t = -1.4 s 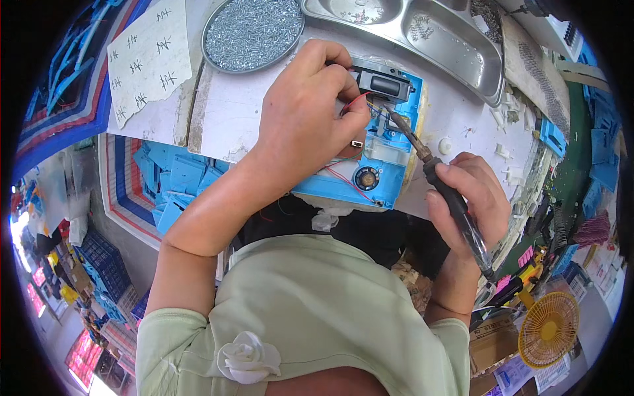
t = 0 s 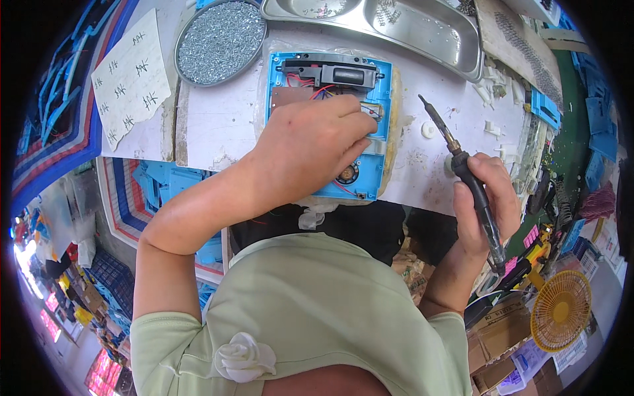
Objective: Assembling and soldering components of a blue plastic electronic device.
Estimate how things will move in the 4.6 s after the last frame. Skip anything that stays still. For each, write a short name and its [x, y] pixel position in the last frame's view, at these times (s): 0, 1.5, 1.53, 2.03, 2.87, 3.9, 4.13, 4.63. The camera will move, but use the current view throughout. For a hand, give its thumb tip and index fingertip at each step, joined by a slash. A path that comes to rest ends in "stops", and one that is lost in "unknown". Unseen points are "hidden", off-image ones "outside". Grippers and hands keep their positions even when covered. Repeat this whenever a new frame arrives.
black soldering iron: [470, 180] [426, 224] [426, 224] [427, 227] [445, 225] [366, 171] [390, 182] [435, 227]
left hand: [360, 142]/[366, 134] [335, 161]/[344, 152] [335, 161]/[345, 152] [334, 162]/[345, 153] [332, 157]/[344, 148] [336, 142]/[345, 132] [341, 145]/[348, 136] [339, 157]/[350, 150]
right hand: [450, 180]/[473, 159] [411, 220]/[415, 200] [410, 220]/[414, 200] [409, 225]/[418, 203] [431, 230]/[447, 204] [350, 172]/[352, 151] [358, 184]/[388, 157] [420, 234]/[432, 210]

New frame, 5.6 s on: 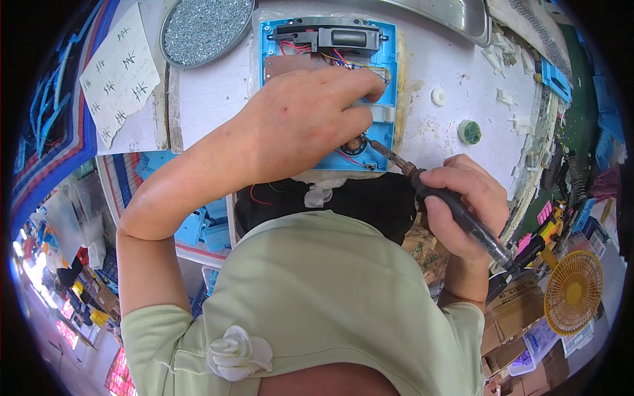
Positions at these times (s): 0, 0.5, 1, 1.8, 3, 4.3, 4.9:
black soldering iron: [444, 198] [455, 204] [466, 203] [487, 199] hidden hidden hidden
small round black speaker: [354, 144] [354, 144] [354, 144] [354, 144] [354, 144] [372, 121] [353, 142]
left hand: [343, 135]/[351, 120] [345, 135]/[351, 119] [345, 134]/[354, 120] [339, 154]/[351, 123] [276, 122]/[279, 105] [344, 108]/[361, 97] [320, 127]/[345, 110]
right hand: [425, 195]/[429, 174] [436, 197]/[445, 175] [452, 199]/[460, 174] [480, 201]/[487, 178] [556, 212]/[556, 196] [376, 135]/[388, 124] [365, 155]/[368, 145]

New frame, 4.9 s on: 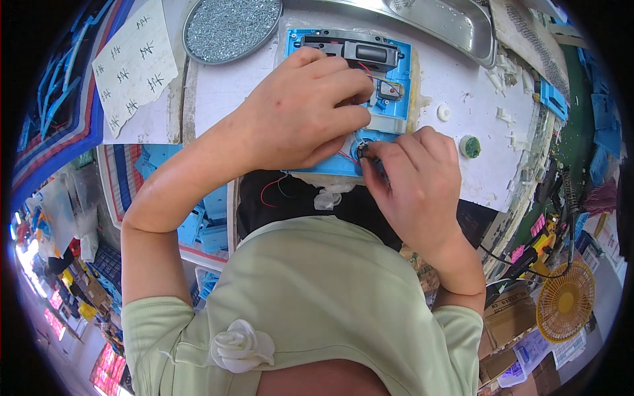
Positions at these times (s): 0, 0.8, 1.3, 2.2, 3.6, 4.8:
left hand: [334, 134]/[360, 120] [334, 121]/[360, 110] [359, 104]/[379, 89] [366, 101]/[378, 87] [374, 85]/[377, 68] [365, 95]/[378, 65]
right hand: [374, 163]/[379, 154] [404, 96]/[417, 98] [407, 94]/[418, 101] [405, 86]/[407, 96] [387, 96]/[400, 91] [577, 70]/[580, 70]

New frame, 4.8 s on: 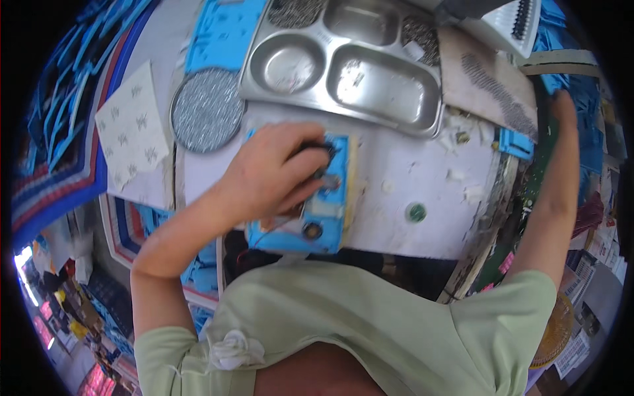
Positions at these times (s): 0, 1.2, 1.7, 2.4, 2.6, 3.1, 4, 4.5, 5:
blue plastic cover panel: hidden [326, 114] [308, 185] [296, 190] [299, 189] [309, 186] [294, 187] stops
left hand: [313, 182]/[318, 161] [266, 125]/[269, 88] [277, 207]/[265, 152] [266, 216]/[251, 170] [266, 214]/[255, 169] [277, 216]/[267, 168] [257, 215]/[244, 178] [252, 217]/[240, 184] [245, 215]/[245, 187]
right hand: [550, 90]/[553, 89] [397, 158]/[431, 92] [345, 225]/[361, 183] [341, 217]/[338, 182] [344, 220]/[345, 187] [350, 221]/[360, 186] [334, 218]/[337, 178] [327, 217]/[334, 180] [333, 216]/[337, 185]

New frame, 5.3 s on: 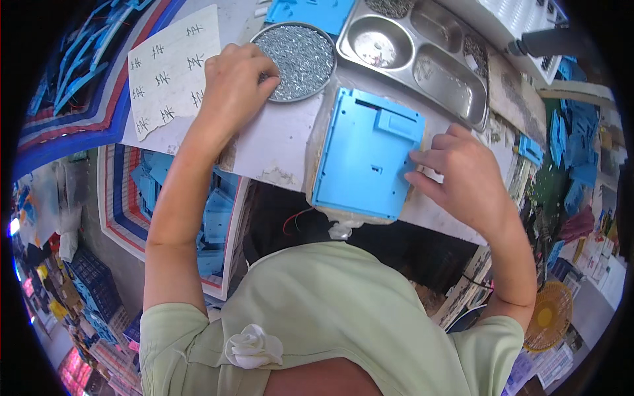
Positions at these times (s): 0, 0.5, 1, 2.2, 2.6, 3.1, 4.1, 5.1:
left hand: [272, 75]/[269, 69] [279, 63]/[269, 65] [297, 87]/[291, 88] [269, 121]/[261, 124] [268, 121]/[260, 127] [262, 121]/[253, 127] [296, 138]/[292, 142] [366, 217]/[348, 222]
right hand: [415, 169]/[421, 156] [312, 53]/[320, 47] [428, 119]/[433, 116] [417, 119]/[431, 117] [418, 117]/[432, 118] [423, 119]/[431, 116] [414, 167]/[413, 153] [360, 218]/[370, 203]

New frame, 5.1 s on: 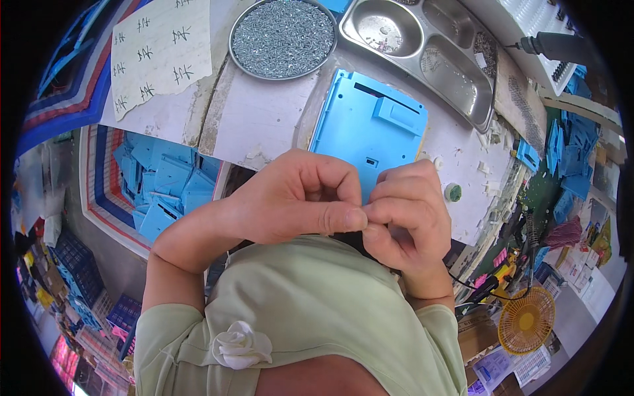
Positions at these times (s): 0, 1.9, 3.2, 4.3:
gray electric screwdriver: [565, 48] [533, 87] [544, 213] [536, 292]
left hand: [359, 216]/[337, 220] [275, 15]/[266, 15] [392, 162]/[401, 155] [389, 197]/[394, 186]

